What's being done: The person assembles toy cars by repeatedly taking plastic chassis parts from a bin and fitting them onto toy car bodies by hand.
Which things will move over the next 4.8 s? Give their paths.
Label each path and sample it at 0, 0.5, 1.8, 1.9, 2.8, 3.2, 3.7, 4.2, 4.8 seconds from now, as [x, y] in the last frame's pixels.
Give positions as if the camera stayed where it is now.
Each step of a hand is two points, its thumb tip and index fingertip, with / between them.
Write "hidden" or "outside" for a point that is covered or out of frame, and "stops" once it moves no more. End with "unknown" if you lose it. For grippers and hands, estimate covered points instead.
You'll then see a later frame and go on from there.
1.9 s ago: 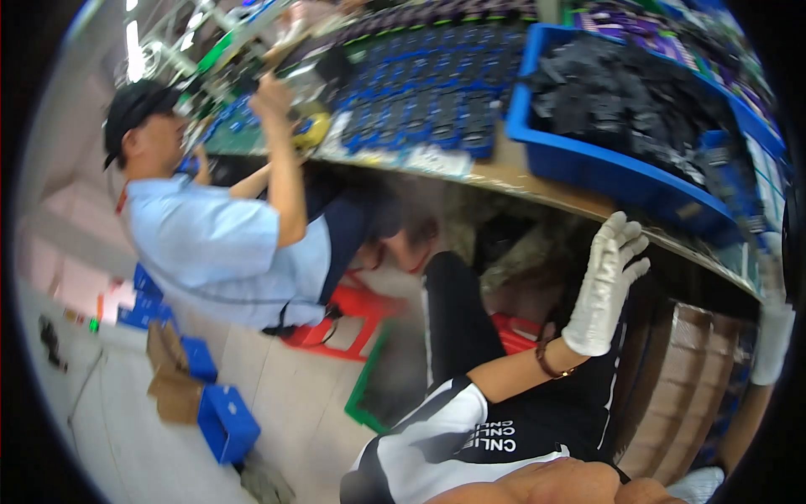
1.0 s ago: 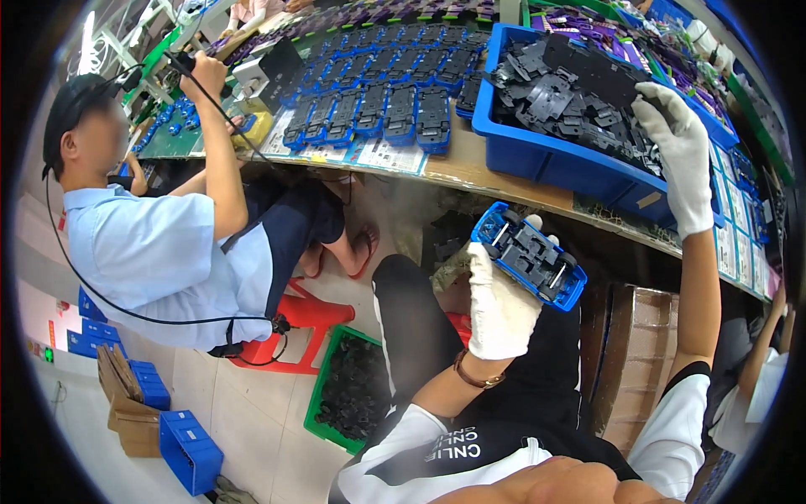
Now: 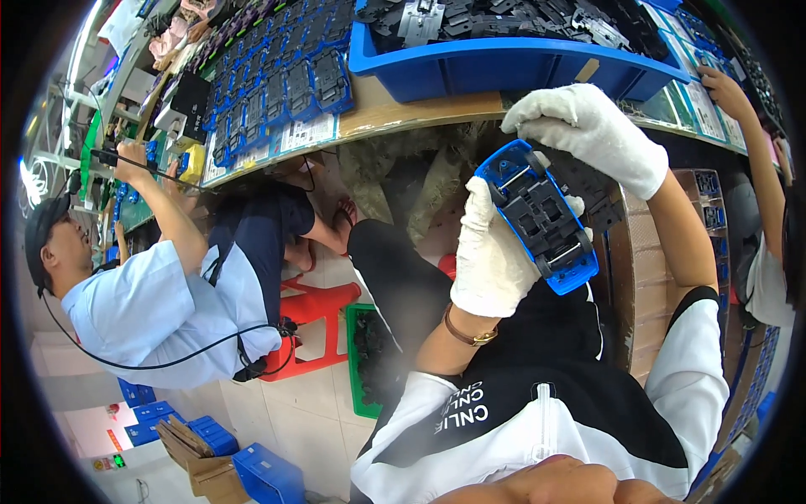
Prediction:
blue toy car body: [538, 217] [515, 195] [517, 186] [517, 183] [505, 196] [507, 193] [469, 179] [207, 147] hidden
black plastic chassis plate: [587, 189] [525, 148] [520, 183] [518, 179] [508, 198] [507, 194] [468, 179] [206, 146] hidden
left hand: [460, 181]/[537, 162] [441, 175]/[501, 151] [473, 185]/[521, 155] [506, 187]/[519, 160] [491, 180]/[483, 163] [487, 172]/[475, 154] [475, 180]/[442, 162] [229, 180]/[215, 161] [199, 161]/[192, 164]
right hand: [530, 134]/[516, 127] [561, 188]/[545, 142] [545, 230]/[529, 186] [539, 225]/[526, 181] [536, 223]/[537, 187] [546, 212]/[545, 183] [515, 201]/[518, 171] [617, 194]/[613, 178] [692, 85]/[694, 72]

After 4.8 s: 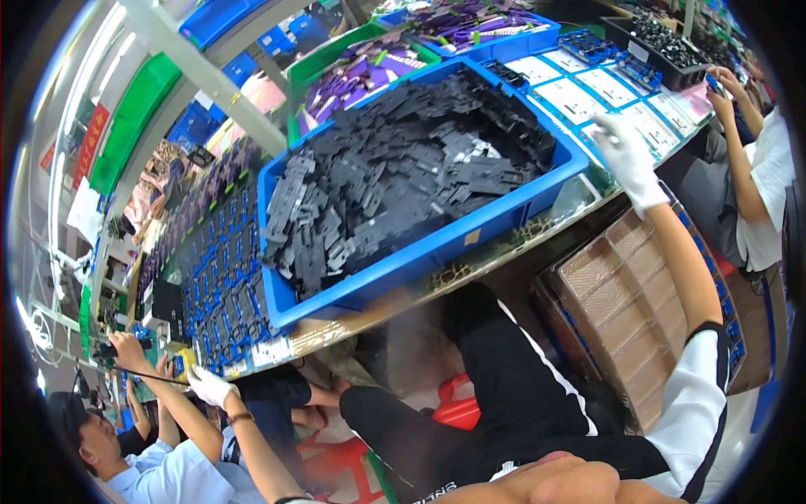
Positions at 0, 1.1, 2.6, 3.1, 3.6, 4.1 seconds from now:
blue toy car body: hidden [478, 202] [388, 382] [383, 375] [392, 385] [391, 382]
left hand: [193, 366]/[188, 366] [409, 304]/[457, 258] [371, 411]/[376, 375] [389, 374]/[387, 351] [377, 393]/[372, 368] [376, 388]/[370, 364]
right hand: [597, 135]/[595, 117] [560, 247]/[564, 224] [427, 390]/[376, 372] [426, 386]/[379, 372] [429, 402]/[425, 352] [436, 378]/[428, 351]

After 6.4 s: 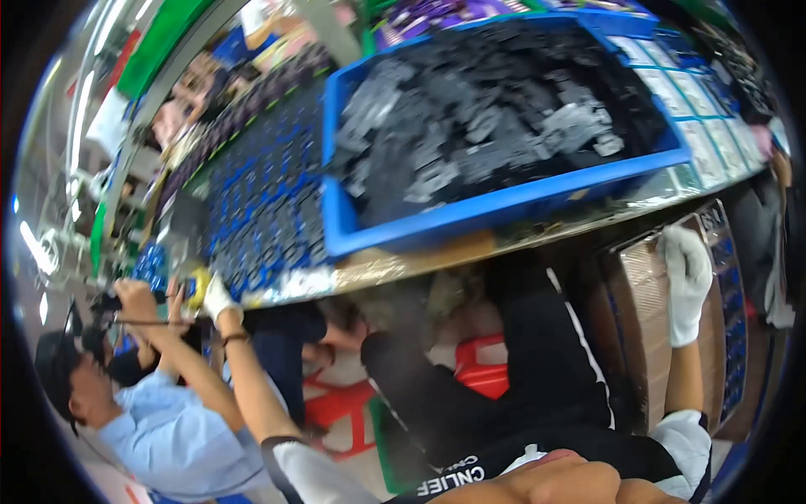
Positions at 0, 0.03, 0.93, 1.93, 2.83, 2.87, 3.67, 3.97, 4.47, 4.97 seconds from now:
blue toy car body: hidden hidden [665, 40] [508, 336] [517, 366] [517, 366] [497, 350] [493, 350] [492, 353] [488, 329]
black plastic chassis plate: hidden hidden hidden [612, 105] [519, 304] [517, 303] [504, 348] [499, 352] [493, 354] [489, 330]
left hand: [222, 270]/[219, 263] [215, 273]/[215, 267] [353, 316]/[358, 291] [443, 339]/[482, 297] [455, 370]/[498, 317] [454, 370]/[497, 316] [495, 366]/[488, 304] [493, 354]/[466, 303] [493, 360]/[463, 321] [491, 341]/[467, 307]
right hand: [671, 245]/[669, 239] [684, 234]/[682, 227] [684, 63]/[686, 54] [625, 76]/[608, 61] [555, 333]/[542, 316] [556, 330]/[543, 312] [538, 371]/[513, 349] [551, 375]/[550, 312] [549, 363]/[539, 320] [517, 368]/[527, 313]

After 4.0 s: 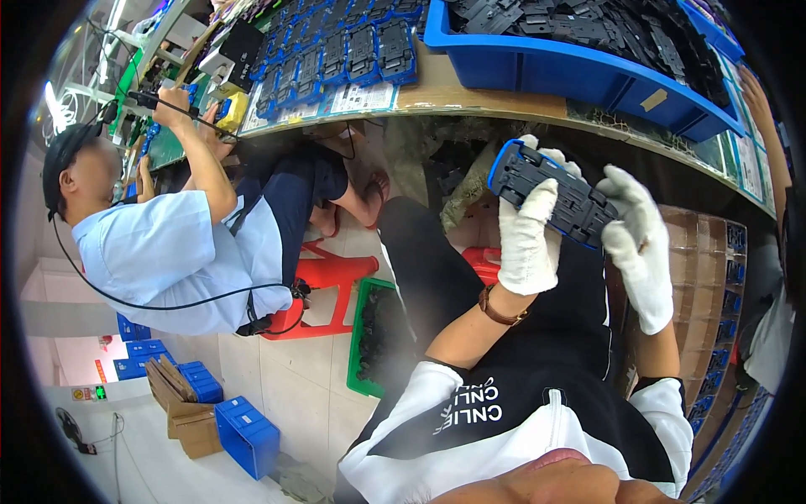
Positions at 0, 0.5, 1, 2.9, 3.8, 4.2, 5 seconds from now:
black plastic chassis plate: [557, 197] [548, 201] [543, 184] hidden hidden hidden hidden
blue toy car body: hidden hidden hidden hidden [724, 54] [678, 83] [575, 139]
left hand: [555, 190]/[533, 141] [555, 196]/[529, 153] [545, 191]/[523, 161] [244, 118]/[237, 111] [291, 102]/[298, 80] [613, 105]/[618, 74] [544, 137]/[544, 103]
right hand: [608, 230]/[608, 180] [601, 227]/[590, 194] [565, 229]/[581, 183] [706, 210]/[708, 201] [734, 75]/[739, 74] [723, 153]/[735, 141] [630, 170]/[640, 108]

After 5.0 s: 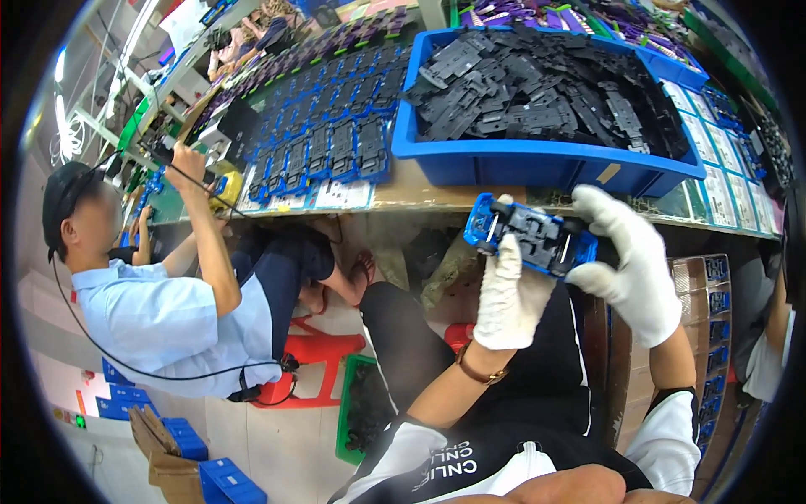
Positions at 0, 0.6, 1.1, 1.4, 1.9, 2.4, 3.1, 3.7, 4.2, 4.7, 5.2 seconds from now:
blue toy car body: [530, 237] [518, 262] [504, 263] [499, 269] [498, 278] [494, 282] [484, 277] [488, 275] [490, 271] stops
black plastic chassis plate: hidden hidden [511, 272] [502, 267] [499, 280] [495, 284] [485, 279] [489, 277] [490, 273] stops
left hand: [500, 242]/[504, 203] [476, 268]/[501, 227] [453, 278]/[503, 229] [461, 287]/[505, 238] [493, 271]/[477, 237] [493, 276]/[477, 249] [494, 273]/[472, 247] [503, 272]/[475, 247] [517, 274]/[483, 243] [515, 269]/[493, 243] [512, 267]/[491, 244]
right hand: [582, 257]/[590, 197] [620, 111]/[625, 94] [547, 310]/[525, 261] [535, 300]/[512, 255] [535, 309]/[541, 255] [541, 293]/[536, 260] [530, 290]/[529, 262] [532, 288]/[531, 259] [537, 283]/[535, 258] stops

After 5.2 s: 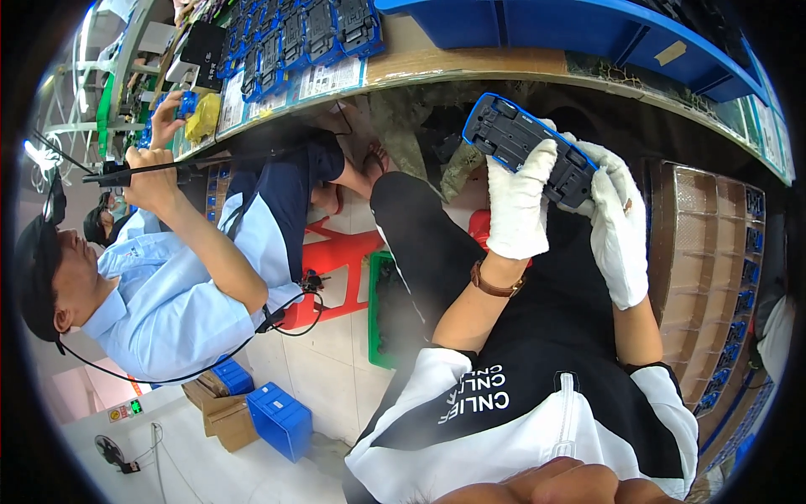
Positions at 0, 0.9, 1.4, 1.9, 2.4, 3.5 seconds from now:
blue toy car body: [530, 150] [534, 154] [545, 162] [549, 166] [545, 169] [553, 166]
black plastic chassis plate: [530, 152] [534, 156] [538, 166] [549, 169] [545, 170] [553, 167]
left hand: [557, 153]/[527, 121] [560, 156]/[528, 122] [560, 164]/[536, 122] [566, 164]/[545, 138] [572, 167]/[549, 135] [549, 152]/[523, 124]
right hand: [590, 176]/[583, 150] [582, 190]/[583, 156] [581, 204]/[592, 157] [573, 212]/[608, 169] [596, 194]/[596, 160] [590, 195]/[589, 166]

